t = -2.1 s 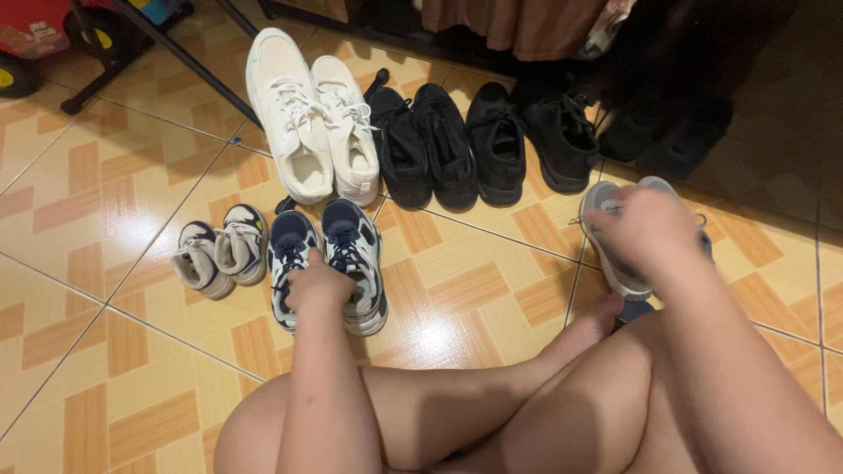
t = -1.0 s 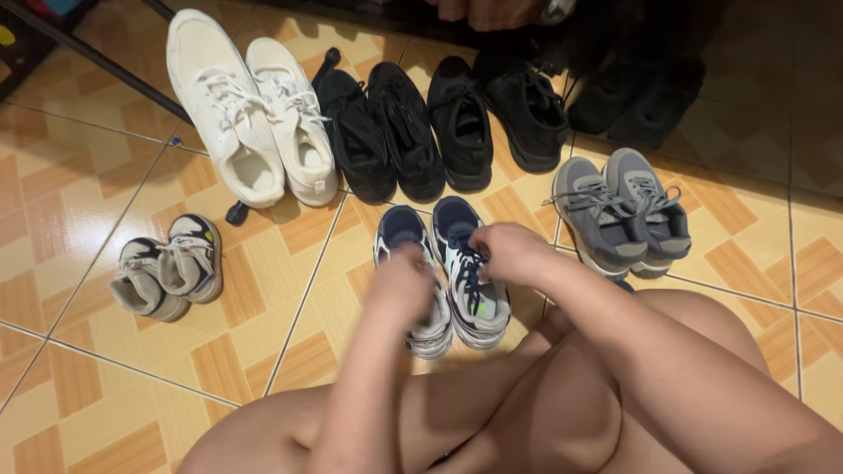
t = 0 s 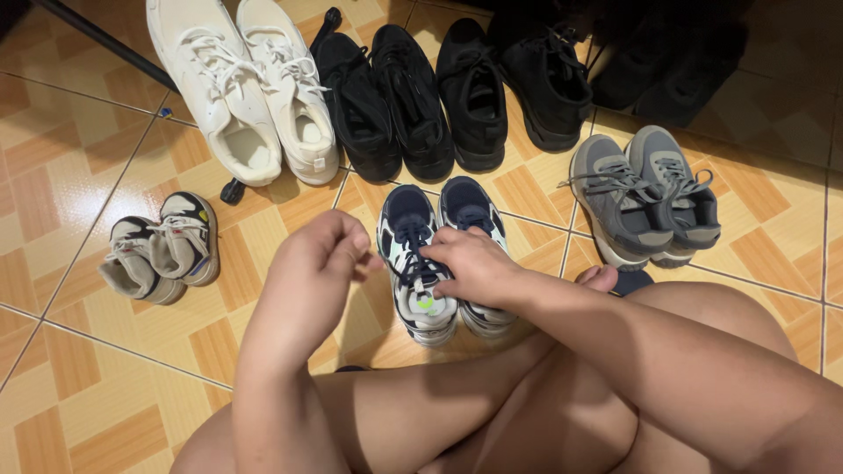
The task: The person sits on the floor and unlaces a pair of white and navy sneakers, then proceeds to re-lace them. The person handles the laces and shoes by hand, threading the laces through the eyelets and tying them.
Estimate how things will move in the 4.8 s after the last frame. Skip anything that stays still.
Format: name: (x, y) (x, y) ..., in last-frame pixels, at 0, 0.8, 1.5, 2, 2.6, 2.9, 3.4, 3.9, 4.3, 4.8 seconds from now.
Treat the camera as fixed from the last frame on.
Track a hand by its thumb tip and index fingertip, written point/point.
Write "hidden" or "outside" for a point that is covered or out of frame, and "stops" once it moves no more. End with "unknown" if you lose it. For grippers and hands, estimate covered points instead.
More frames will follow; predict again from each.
white and navy sneaker: (416, 265) (425, 263) (425, 267) (430, 277) (421, 265) (424, 269) (424, 264) (422, 263) (415, 266) (408, 261)
navy shoelace: (415, 261) (425, 257) (422, 250) (425, 252) (430, 255) (432, 257) (429, 254) (425, 262) (422, 268) (418, 275)
left hand: (360, 231)/(364, 243) (366, 230)/(345, 212) (447, 265)/(437, 261) (431, 241)/(427, 242) (443, 254)/(441, 253) (424, 235)/(432, 242) (403, 236)/(397, 205) (441, 242)/(441, 252) (412, 225)/(403, 247) (419, 238)/(411, 242)
right hand: (439, 296)/(423, 254) (468, 231)/(468, 215) (448, 270)/(449, 260) (445, 254)/(452, 245) (443, 256)/(436, 244) (455, 269)/(456, 254) (445, 265)/(458, 255) (445, 262)/(449, 250) (440, 267)/(448, 253) (432, 252)/(448, 249)

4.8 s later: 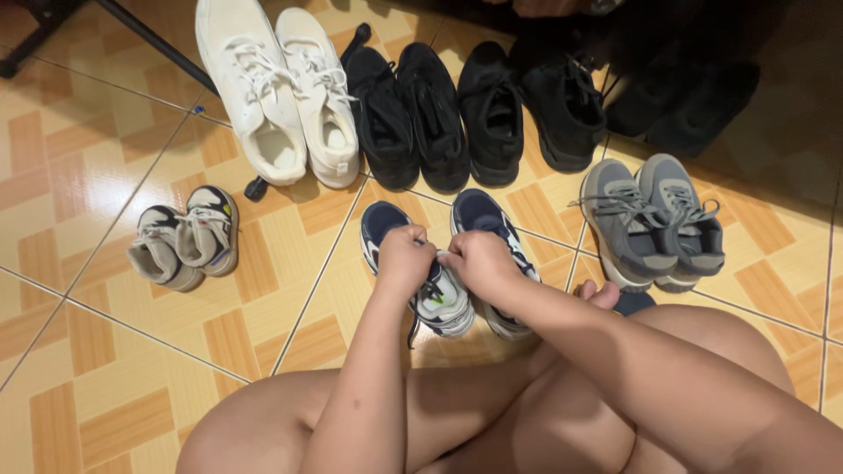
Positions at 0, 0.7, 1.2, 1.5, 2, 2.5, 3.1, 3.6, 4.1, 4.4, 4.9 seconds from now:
white and navy sneaker: (416, 269) (413, 265) (408, 264) stops
left hand: (428, 247)/(420, 251) (412, 229)/(396, 235) (416, 238)/(409, 221) (429, 240)/(418, 243) (424, 242)/(418, 250) (426, 243)/(422, 251) (417, 249)/(417, 254) (421, 239)/(416, 246) (430, 241)/(424, 251) (426, 242)/(421, 248) (419, 243)/(415, 253)
right hand: (440, 261)/(455, 259) (444, 260)/(446, 248) (436, 263)/(448, 250) (440, 256)/(447, 250) (443, 254)/(442, 241) (431, 260)/(438, 248) (432, 257)/(441, 257) (429, 255)/(430, 243) stops

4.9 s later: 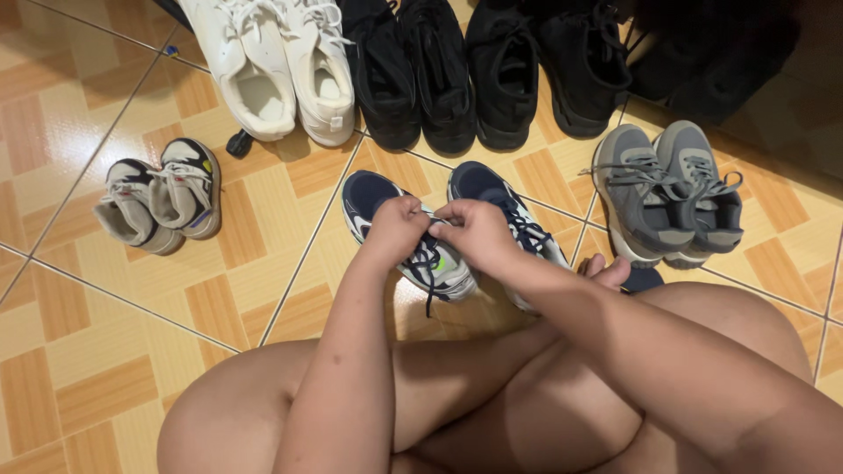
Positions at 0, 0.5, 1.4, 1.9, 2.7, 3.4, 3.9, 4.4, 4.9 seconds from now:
white and navy sneaker: (408, 236) (412, 237) (410, 238) (407, 238) (407, 238) (425, 234) (423, 234) (428, 236) (435, 238)
navy shoelace: (425, 254) (429, 259) (430, 260) (416, 244) (444, 264) (434, 257) (437, 261) (433, 250) (434, 250)
left hand: (425, 218)/(420, 228) (420, 223)/(420, 223) (419, 229)/(418, 238) (394, 211)/(393, 209) (438, 280)/(415, 272) (409, 260)/(404, 239) (406, 258)/(404, 242) (400, 253)/(407, 239) (395, 247)/(404, 239)
right hand: (438, 228)/(441, 218) (445, 235)/(443, 228) (442, 238)/(442, 239) (433, 238)/(432, 223) (427, 255)/(416, 248) (431, 233)/(434, 235) (427, 243)/(438, 245) (438, 232)/(445, 243) (454, 225)/(462, 244)

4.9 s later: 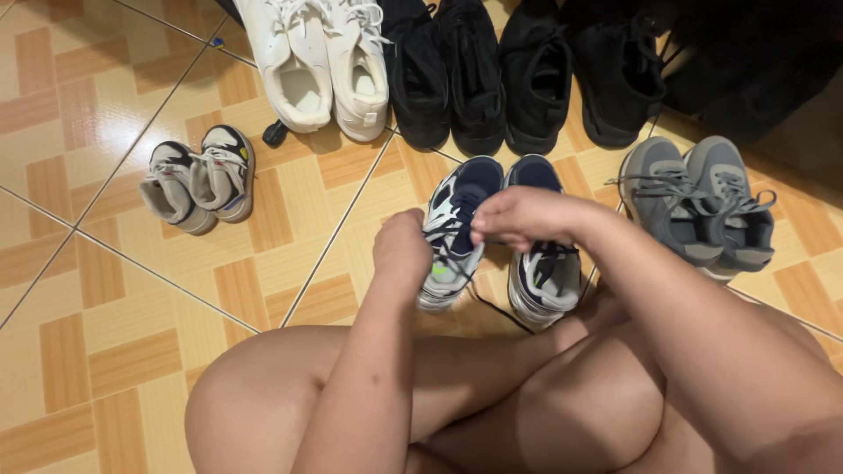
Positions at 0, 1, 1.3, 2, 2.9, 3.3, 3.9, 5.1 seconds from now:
white and navy sneaker: (454, 230) (433, 211) (428, 218) (435, 219) (438, 227) (441, 228) (441, 230) (455, 233)
navy shoelace: (453, 242) (428, 241) (424, 261) (435, 299) (419, 253) (420, 255) (422, 255) (431, 243)
left hand: (413, 237)/(422, 229) (396, 226)/(387, 214) (407, 220)/(395, 229) (419, 214)/(415, 214) (404, 212)/(405, 210) (412, 217)/(406, 213) (417, 215)/(407, 215) (420, 218)/(410, 225)
right hand: (475, 218)/(482, 238) (432, 227)/(447, 235) (412, 218)/(411, 207) (426, 213)/(429, 212) (417, 224)/(425, 215) (420, 232)/(426, 220) (427, 223)/(432, 223) (436, 214)/(444, 220)

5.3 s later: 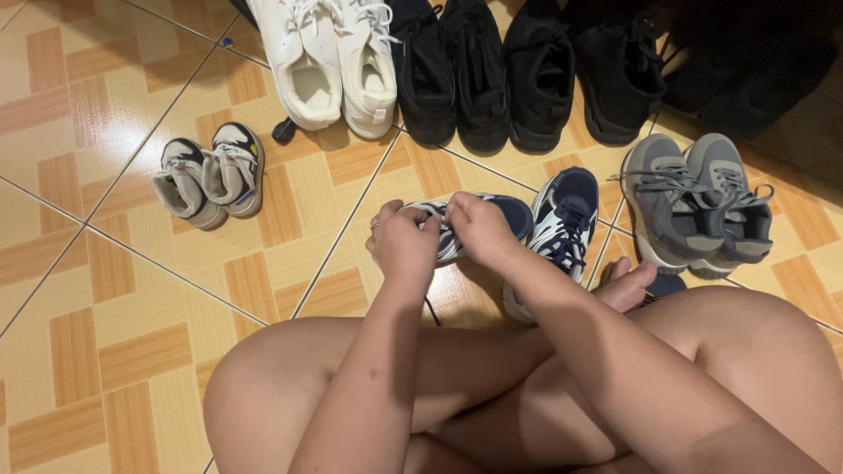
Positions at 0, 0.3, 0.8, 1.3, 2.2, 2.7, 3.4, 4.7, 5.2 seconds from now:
white and navy sneaker: (458, 229) (458, 226) (457, 213) (467, 220) (467, 235) (465, 235) (475, 218) (464, 208) (462, 210)
navy shoelace: (444, 237) (445, 237) (457, 225) (474, 216) (471, 240) (477, 221) (473, 210) (461, 189) (464, 204)
left hand: (437, 221)/(429, 222) (435, 219)/(427, 215) (429, 219)/(417, 226) (463, 221)/(460, 202) (451, 209)/(439, 213) (460, 220)/(456, 212) (447, 197)/(450, 207) (382, 156)/(357, 171) (433, 197)/(417, 182)
right hand: (450, 209)/(452, 218) (446, 215)/(453, 223) (471, 229)/(491, 253) (493, 213)/(497, 183) (474, 251)/(491, 243) (478, 200)/(483, 203) (489, 202)/(488, 193) (534, 165)/(551, 183) (483, 193)/(495, 192)

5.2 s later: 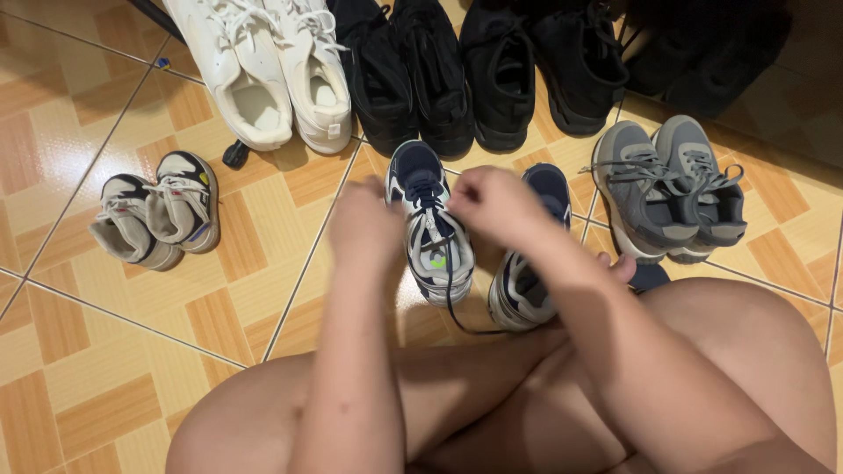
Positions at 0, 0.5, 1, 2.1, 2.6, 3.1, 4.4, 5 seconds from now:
navy shoelace: (431, 217) (428, 208) (430, 208) (451, 215) (435, 203) (399, 188) (436, 231) (424, 215)
left hand: (398, 213)/(381, 198) (402, 222)/(399, 214) (412, 218)/(424, 192) (406, 228)/(414, 195) (425, 202)/(420, 203) (333, 171)/(333, 191) (423, 207)/(414, 222) (349, 156)/(363, 135)
right hand: (448, 205)/(461, 202) (461, 213)/(463, 200) (452, 219)/(438, 207) (526, 162)/(527, 181) (452, 211)/(445, 200) (467, 214)/(459, 200) (459, 224)/(457, 216) (460, 227)/(457, 219)

